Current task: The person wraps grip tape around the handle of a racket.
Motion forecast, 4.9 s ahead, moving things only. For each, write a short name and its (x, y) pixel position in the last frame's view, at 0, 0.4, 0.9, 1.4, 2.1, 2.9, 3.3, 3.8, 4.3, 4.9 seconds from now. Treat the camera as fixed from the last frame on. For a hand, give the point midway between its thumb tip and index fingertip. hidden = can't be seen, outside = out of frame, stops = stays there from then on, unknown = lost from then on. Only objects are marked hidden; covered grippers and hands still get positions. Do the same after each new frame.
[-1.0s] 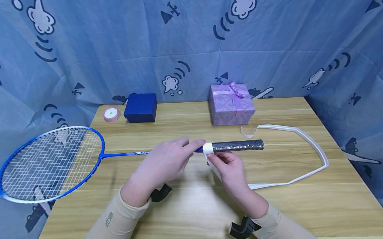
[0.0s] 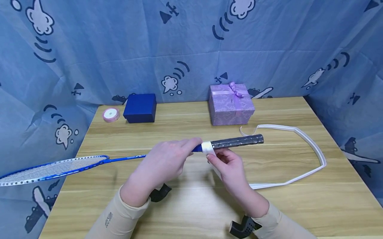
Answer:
left hand: (199, 147) (199, 149) (205, 151) (203, 150) (199, 149) (206, 151) (203, 149) (201, 147) stops

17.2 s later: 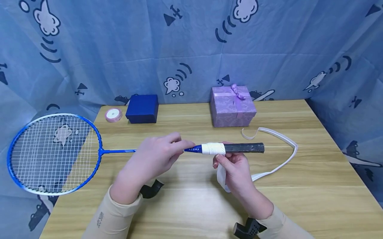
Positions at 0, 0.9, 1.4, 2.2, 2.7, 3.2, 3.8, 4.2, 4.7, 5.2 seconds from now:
left hand: (195, 148) (196, 148) (193, 147) (188, 147) (186, 147) (187, 148) (184, 149) stops

